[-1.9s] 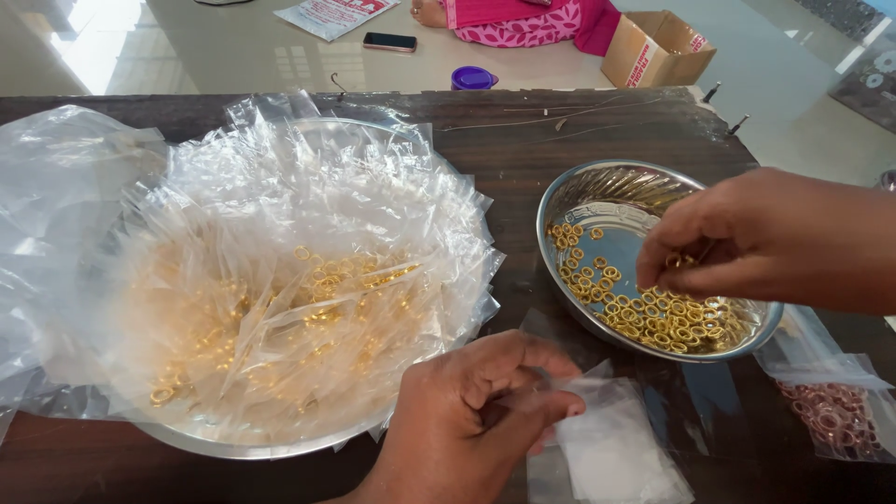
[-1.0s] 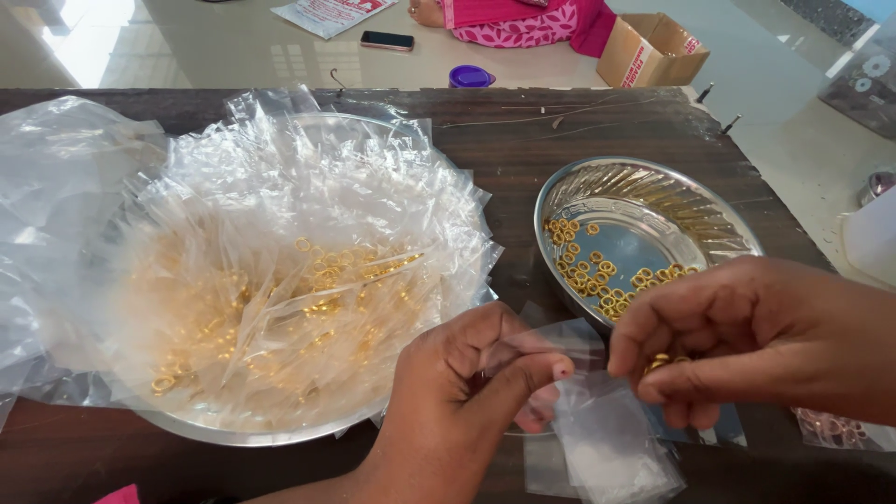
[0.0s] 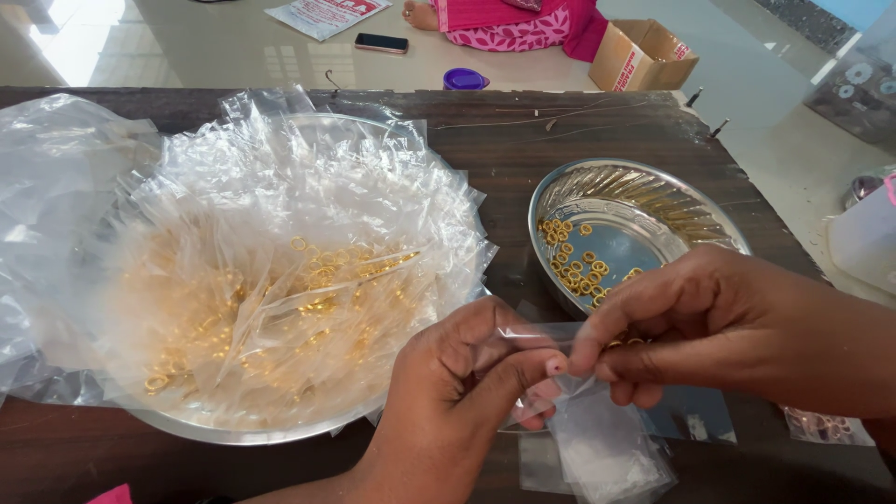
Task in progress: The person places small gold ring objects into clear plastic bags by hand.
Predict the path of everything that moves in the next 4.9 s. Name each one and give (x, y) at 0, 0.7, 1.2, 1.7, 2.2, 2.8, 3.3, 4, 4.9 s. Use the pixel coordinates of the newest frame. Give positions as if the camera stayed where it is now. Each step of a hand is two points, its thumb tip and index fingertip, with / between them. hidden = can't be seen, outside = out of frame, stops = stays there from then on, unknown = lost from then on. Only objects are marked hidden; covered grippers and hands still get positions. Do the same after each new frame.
small clear plastic bag: (549, 358) (542, 354) (569, 370) (575, 358) (555, 382) (559, 354) (556, 358) (527, 354) (527, 353)
small bunch of gold rings: (626, 343) (609, 345) hidden hidden hidden (650, 311) (616, 309) (568, 305) (533, 341)
left hand: (543, 365)/(545, 365) (526, 353)/(534, 341) (541, 367)/(553, 357) (549, 373)/(528, 384) (551, 385)/(541, 388) (547, 369)/(535, 366) (545, 365)/(530, 360) (546, 376)/(549, 313) (554, 391)/(551, 300)
right hand: (615, 366)/(591, 366) (606, 363)/(580, 350) (631, 374)/(595, 348) (679, 328)/(638, 314) (693, 350)/(661, 333) (640, 335)/(606, 319) (616, 358)/(588, 348) (561, 349)/(544, 332) (556, 339)/(536, 327)

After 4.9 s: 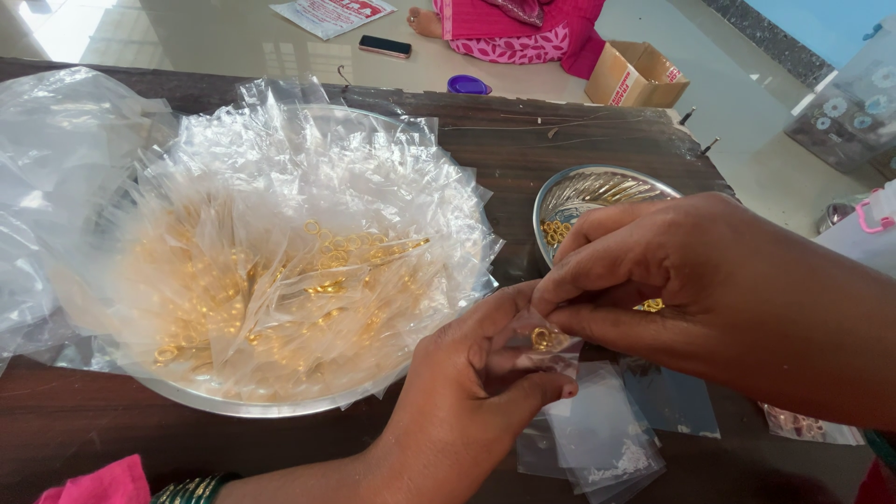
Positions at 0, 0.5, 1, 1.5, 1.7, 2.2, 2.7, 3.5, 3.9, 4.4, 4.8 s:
small clear plastic bag: (538, 349) (529, 339) (564, 332) (602, 397) (620, 367) (498, 359) hidden hidden hidden hidden hidden
small bunch of gold rings: (545, 337) (539, 330) (569, 338) (607, 404) (627, 368) (506, 353) hidden hidden hidden hidden hidden
small clear plastic bag: hidden hidden hidden hidden hidden hidden hidden (580, 405) (574, 395) (576, 396) (571, 389)
left hand: (563, 387)/(561, 299) (552, 372)/(557, 289) (568, 396)/(544, 264) (576, 413)/(587, 394) (568, 425)/(574, 372) (425, 257)/(474, 238) (429, 249)/(471, 234) (526, 355)/(544, 320) (539, 409)/(541, 350) (518, 376)/(517, 356) (520, 390)/(514, 357)
right hand: (569, 335)/(548, 324) (582, 343)/(523, 301) (641, 332)/(591, 295) (637, 374)/(597, 325) (694, 356)/(646, 329) (546, 365)/(523, 345) (418, 339)/(422, 307) (608, 473)/(589, 405) (582, 439)/(579, 403) (592, 446)/(597, 398) (651, 375)/(653, 339)

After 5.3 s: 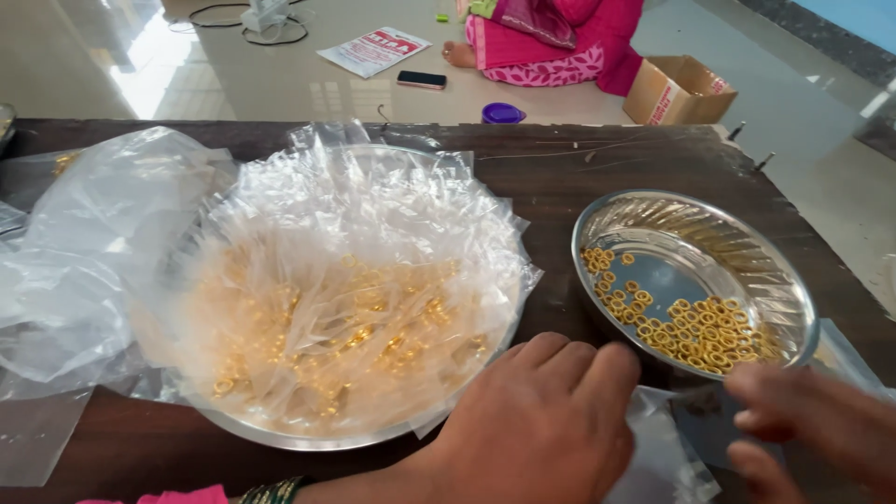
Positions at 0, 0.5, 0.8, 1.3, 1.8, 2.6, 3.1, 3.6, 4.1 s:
small clear plastic bag: (644, 420) (582, 328) (561, 330) (546, 338) (556, 337) (568, 332) (582, 346) (632, 415) (651, 434)
left hand: (610, 418)/(603, 405) (550, 324)/(574, 287) (592, 345)/(582, 271) (561, 337)/(555, 340) (562, 339)/(558, 345) (562, 346)/(554, 326) (557, 344)/(560, 330) (607, 428)/(607, 427) (621, 448)/(617, 444)
right hand: (710, 441)/(725, 366) (636, 346)/(621, 309) (616, 334)/(592, 319) (596, 368)/(576, 344) (614, 347)/(603, 319) (630, 342)/(635, 284) (631, 339)/(646, 251) (648, 334)/(626, 271) (637, 330)/(605, 294)

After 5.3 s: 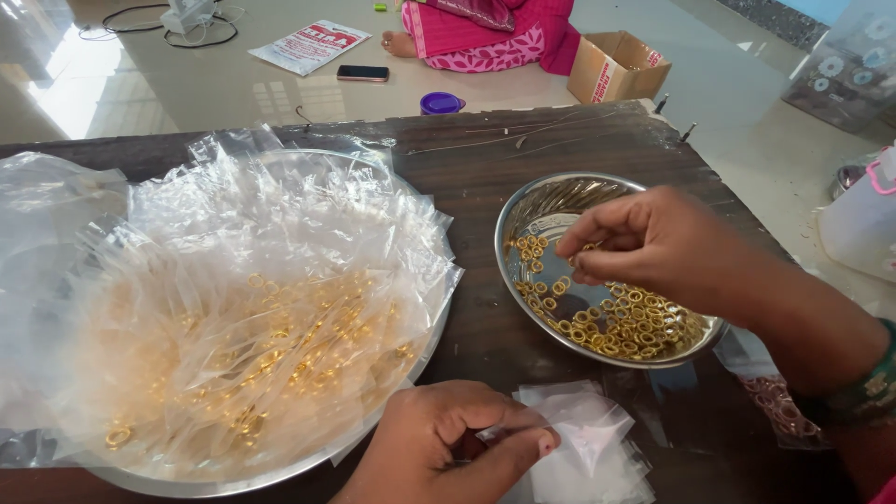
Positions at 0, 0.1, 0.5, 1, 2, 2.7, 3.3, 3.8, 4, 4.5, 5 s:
small clear plastic bag: (577, 427) (580, 426) (579, 427) (589, 430) (585, 428) (575, 424) (560, 417) (570, 414) (579, 420) (569, 414) (560, 410)
small bunch of gold rings: (584, 255) (585, 255) (582, 262) (575, 264) (574, 260) hidden hidden hidden hidden (638, 332) (614, 340)
left hand: (538, 449)/(542, 446) (538, 447)/(541, 444) (536, 451)/(539, 449) (545, 452)/(550, 456) (541, 452)/(547, 455) (536, 448)/(541, 448) (543, 436)/(537, 454) (538, 431)/(532, 435) (544, 447)/(534, 435) (536, 431)/(537, 429) (536, 430)/(530, 430)
right hand: (576, 260)/(563, 255) (577, 255)/(560, 249) (576, 242)/(544, 246) (574, 248)/(546, 245) (579, 228)/(549, 234) (568, 267)/(550, 269) (626, 262)/(611, 262) (646, 375)/(610, 376) (623, 374)/(596, 380) (626, 379)/(606, 373) (603, 388)/(601, 373)

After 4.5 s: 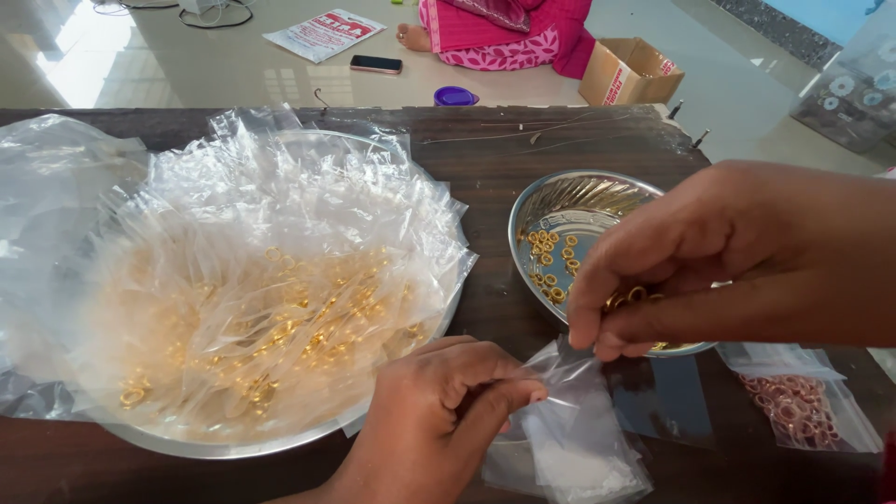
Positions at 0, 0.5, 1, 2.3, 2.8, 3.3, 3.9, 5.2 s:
small clear plastic bag: (560, 375) (552, 371) (543, 364) (535, 370) (536, 361) (531, 341) (507, 330) (519, 433)
small bunch of gold rings: (630, 298) (607, 305) (572, 314) (537, 371) (540, 370) (542, 345) (507, 344) (523, 428)
left hand: (528, 392)/(529, 391) (528, 391)/(522, 391) (525, 391)/(525, 381) (518, 390)/(512, 386) (517, 381)/(514, 377) (509, 365)/(502, 359) (516, 381)/(510, 320) (421, 313)/(456, 288)
right hand: (616, 341)/(598, 337) (594, 348)/(593, 336) (568, 331)/(559, 314) (552, 351)/(537, 333) (542, 308)/(534, 286) (551, 299)/(539, 280) (564, 298)/(539, 263) (577, 389)/(533, 415)

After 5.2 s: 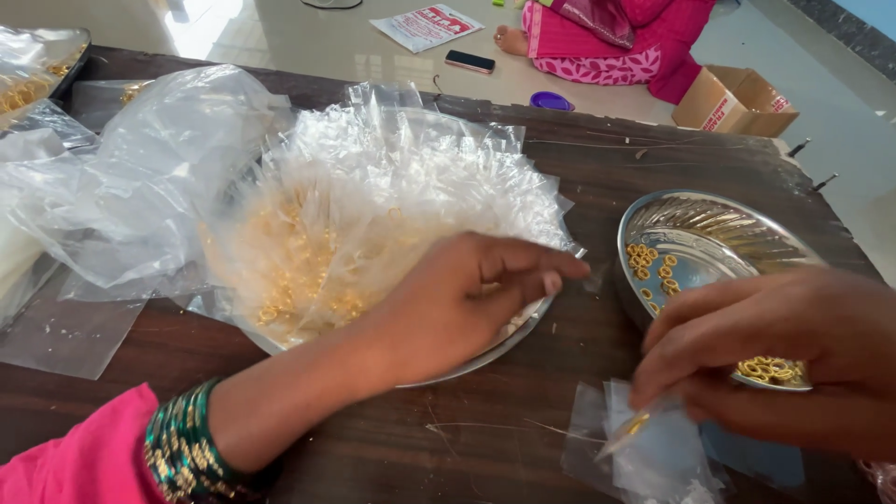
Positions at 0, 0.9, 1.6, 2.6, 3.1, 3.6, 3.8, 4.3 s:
small clear plastic bag: hidden (659, 437) (685, 439) (755, 408) (724, 414) (743, 407) (736, 404) (733, 414)
left hand: (550, 292)/(583, 276) (607, 371)/(623, 336) (634, 425)/(677, 375) (663, 395)/(673, 402) (661, 421)/(682, 416) (658, 431)/(641, 431) (641, 415)/(661, 408) (650, 463)/(626, 463)

